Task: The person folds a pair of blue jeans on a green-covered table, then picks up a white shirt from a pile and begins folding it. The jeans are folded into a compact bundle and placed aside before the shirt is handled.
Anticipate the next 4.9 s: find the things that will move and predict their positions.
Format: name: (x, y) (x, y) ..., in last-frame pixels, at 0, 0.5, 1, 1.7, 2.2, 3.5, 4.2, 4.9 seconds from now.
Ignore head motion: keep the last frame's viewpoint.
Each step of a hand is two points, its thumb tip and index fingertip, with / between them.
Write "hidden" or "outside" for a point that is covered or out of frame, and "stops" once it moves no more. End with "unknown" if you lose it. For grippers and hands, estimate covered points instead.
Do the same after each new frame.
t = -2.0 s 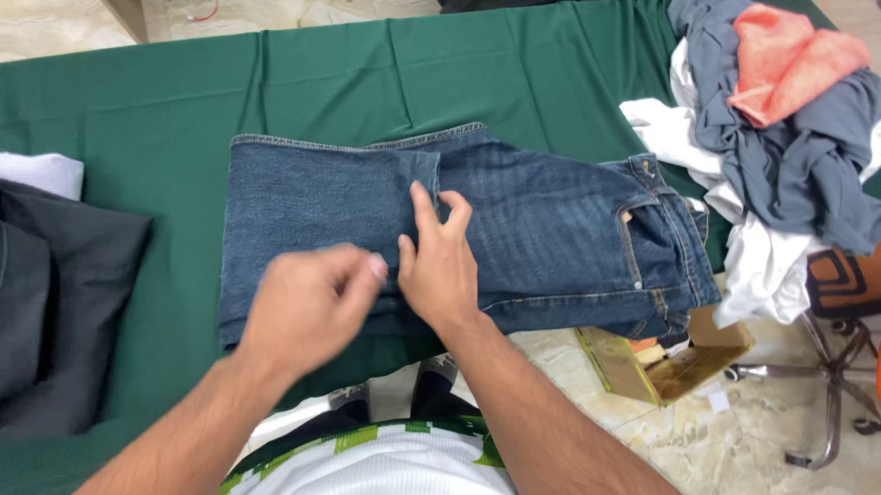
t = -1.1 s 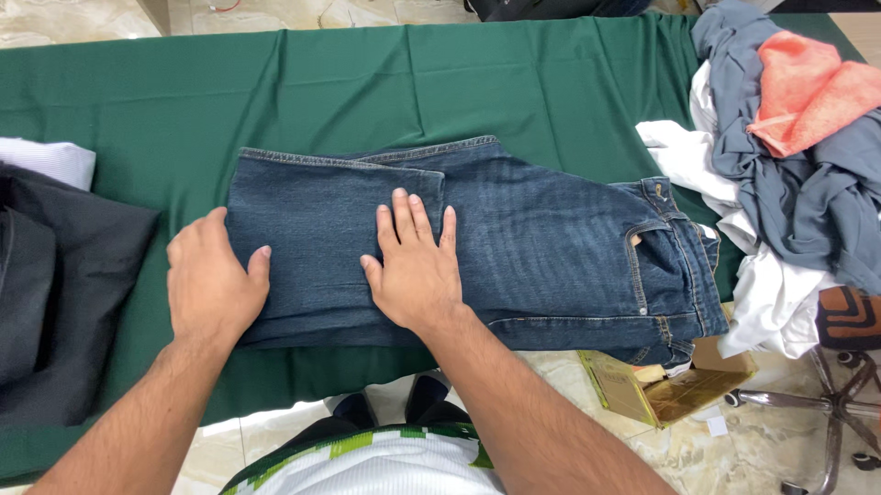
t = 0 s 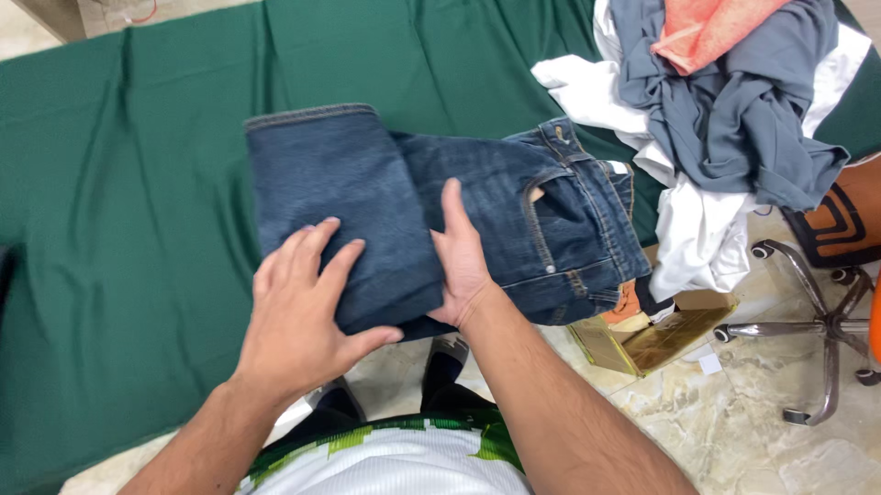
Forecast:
blue jeans: (440, 220) (456, 227) (456, 234) (453, 233) (419, 223) (429, 249) (377, 263) (299, 254)
left hand: (390, 330)/(356, 244) (330, 342)/(355, 259) (370, 230)/(348, 175) (366, 230)/(341, 170) (350, 217)/(321, 144) (185, 173)/(243, 178) (246, 303)/(208, 240) (396, 297)/(359, 230)
right hand: (452, 192)/(369, 226) (382, 264)/(421, 192) (333, 261)/(342, 189) (353, 290)/(368, 224) (357, 306)/(376, 343) (255, 344)/(278, 281) (254, 319)/(270, 248) (465, 264)/(495, 230)

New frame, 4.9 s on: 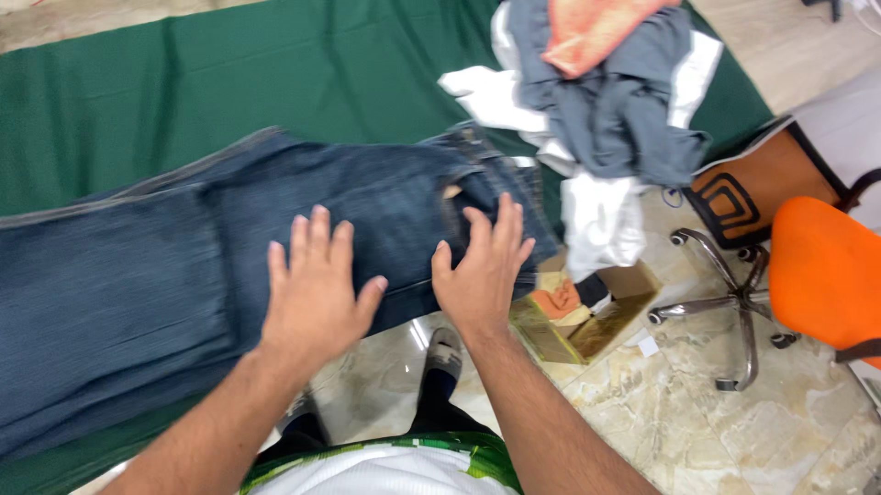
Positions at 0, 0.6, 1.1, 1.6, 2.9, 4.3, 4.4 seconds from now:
blue jeans: (282, 247) (404, 234) (389, 250) (402, 249) (455, 231) (394, 242) (404, 234)
left hand: (381, 284)/(339, 221) (496, 250)/(515, 184) (551, 296)/(549, 230) (553, 309)/(550, 224) (533, 277)/(545, 228) (424, 202)/(478, 202) (449, 199)/(466, 197)
right hand: (445, 248)/(471, 212) (554, 189)/(551, 182) (516, 183)/(506, 139) (504, 184)/(513, 173) (583, 201)/(551, 224) (552, 172)/(508, 181) (559, 189)/(517, 186)

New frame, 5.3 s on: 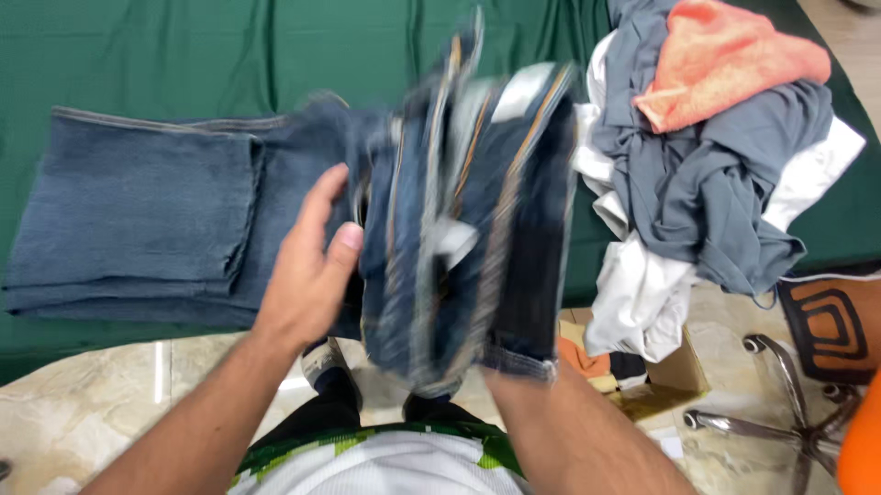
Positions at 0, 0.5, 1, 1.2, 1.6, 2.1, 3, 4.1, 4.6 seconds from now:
blue jeans: (351, 234) (326, 223) (305, 239) (305, 239) (305, 239) (328, 245) (260, 244) (302, 217) (174, 185)
left hand: (352, 231)/(336, 176) (393, 271)/(385, 216) (395, 256)/(372, 203) (404, 266)/(395, 206) (339, 272)/(310, 232) (379, 331)/(365, 257) (330, 320)/(354, 283) (400, 158)/(402, 137) (311, 52)/(346, 96)
right hand: (594, 190)/(521, 171) (631, 207)/(560, 189) (532, 190)/(565, 171) (389, 235)/(398, 189) (442, 270)/(458, 232) (423, 307)/(403, 260) (419, 258)/(422, 252) (414, 284)/(417, 278) (276, 303)/(286, 253)

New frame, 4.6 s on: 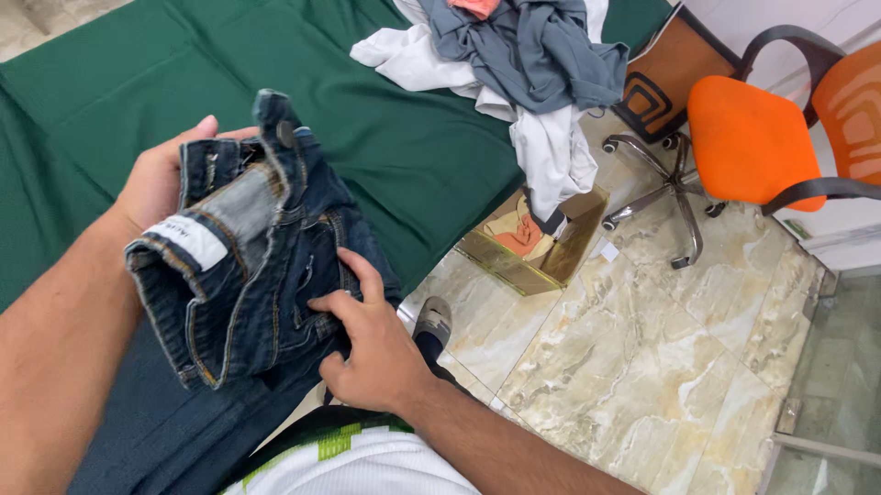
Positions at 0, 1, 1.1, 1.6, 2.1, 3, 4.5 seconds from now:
blue jeans: (234, 296) (162, 379) (170, 376) (250, 332) (284, 312) (233, 324) (162, 358)
left hand: (212, 109)/(269, 135) (199, 357)/(173, 342) (201, 362)/(118, 363) (373, 278)/(345, 245) (280, 239)/(268, 225) (225, 254)/(161, 257) (256, 328)/(179, 297)
right hand: (343, 355)/(319, 308) (347, 236)/(353, 206) (328, 230)/(329, 193) (311, 194)/(285, 174) (311, 207)/(302, 196) (297, 189)/(295, 188) (272, 317)/(242, 257)

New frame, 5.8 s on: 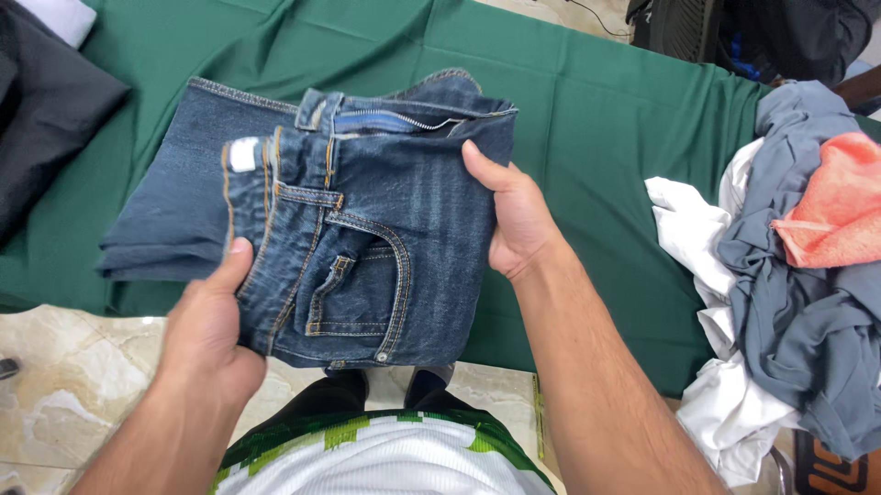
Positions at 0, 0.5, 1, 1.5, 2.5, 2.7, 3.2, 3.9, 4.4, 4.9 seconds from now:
blue jeans: (330, 227) (380, 131) (395, 148) (386, 147) (395, 149) (394, 145) (392, 139) (399, 129) stops
left hand: (241, 234)/(263, 233) (257, 15)/(258, 21) (322, 190)/(249, 164) (291, 128)/(291, 139) (382, 271)/(364, 184) (326, 271)/(342, 211) (378, 215)/(393, 165) (394, 214)/(406, 158) (390, 190)/(385, 117) (392, 187)/(391, 130)
right hand: (467, 141)/(444, 140) (521, 182)/(478, 162) (467, 197)/(510, 188) (469, 178)/(478, 187) (403, 246)/(431, 173) (452, 278)/(440, 207) (434, 167)/(486, 143) (460, 166)/(466, 143) (418, 133)/(450, 95) (430, 137)/(465, 115)

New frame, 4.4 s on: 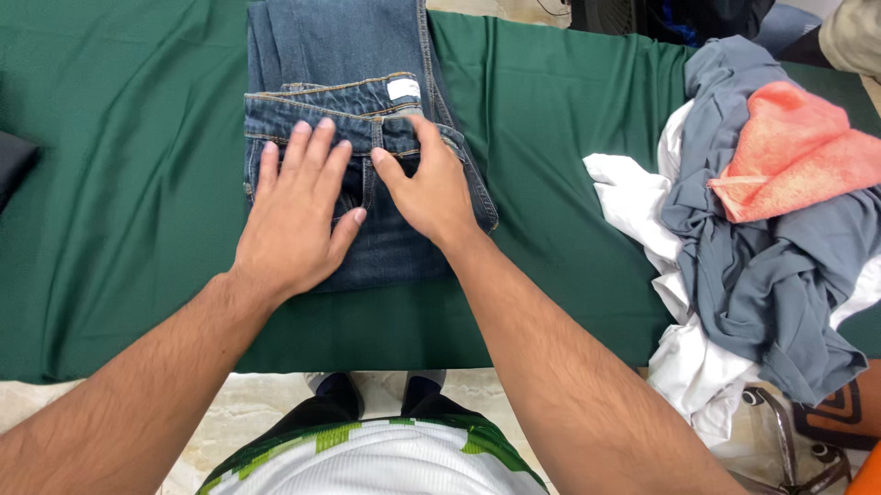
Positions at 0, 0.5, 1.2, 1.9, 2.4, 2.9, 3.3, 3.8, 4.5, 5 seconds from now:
blue jeans: (358, 151) (358, 153) (359, 160) (354, 125) (367, 128) (357, 122) (370, 117) (357, 211) (360, 183) (352, 177)
left hand: (361, 217)/(345, 145) (363, 214)/(353, 156) (296, 304)/(305, 238) (276, 156)/(266, 148) (307, 129)/(267, 107) (351, 198)/(368, 132) (363, 191)/(369, 143) (353, 308)/(369, 223) (354, 270)/(367, 165) (360, 235)/(339, 149)
right hand: (382, 156)/(409, 112) (394, 157)/(426, 130) (433, 293)/(415, 214) (423, 157)/(438, 146) (431, 136)/(457, 164) (428, 125)/(482, 100) (412, 188)/(399, 128) (409, 269)/(389, 230) (373, 227)/(397, 189) (385, 241)/(362, 137)

